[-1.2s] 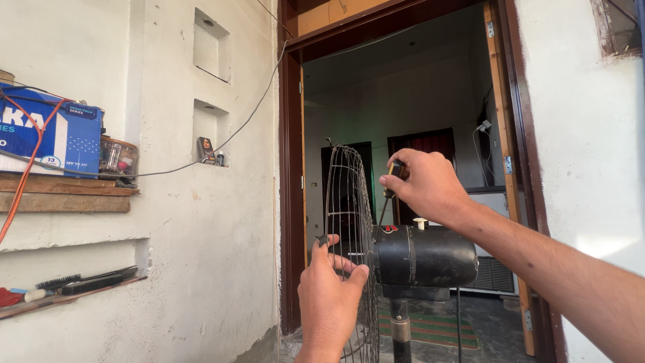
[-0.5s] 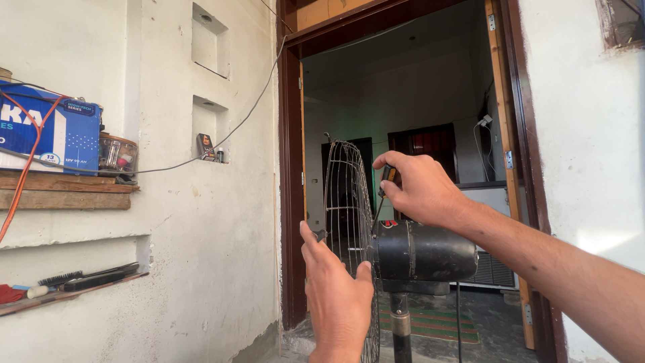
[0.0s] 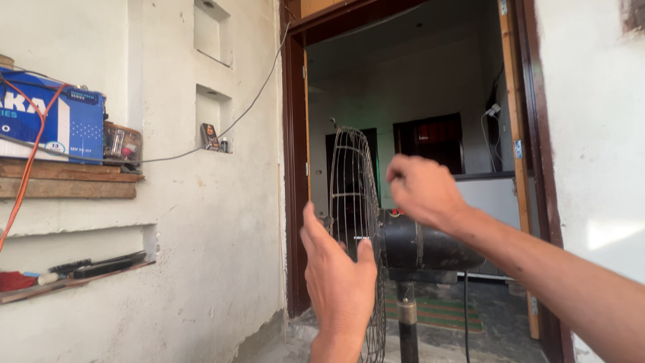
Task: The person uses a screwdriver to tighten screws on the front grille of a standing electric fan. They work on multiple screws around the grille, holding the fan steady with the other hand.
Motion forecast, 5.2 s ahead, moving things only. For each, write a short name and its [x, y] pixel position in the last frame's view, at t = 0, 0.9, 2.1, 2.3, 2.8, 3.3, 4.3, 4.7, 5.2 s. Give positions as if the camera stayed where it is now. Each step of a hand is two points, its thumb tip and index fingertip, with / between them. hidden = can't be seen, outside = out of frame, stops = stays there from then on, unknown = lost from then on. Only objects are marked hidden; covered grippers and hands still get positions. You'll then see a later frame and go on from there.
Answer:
black and yellow screwdriver: [394, 179] [382, 214] [382, 214] [386, 216] stops
left hand: [367, 241]/[306, 206] [378, 259]/[375, 238] [370, 263]/[374, 239] stops
right hand: [400, 184]/[394, 179] [381, 224]/[383, 217] [385, 225]/[382, 213] [384, 222]/[386, 214] [387, 225]/[386, 216] [386, 222]/[387, 216] [385, 222]/[385, 215] stops

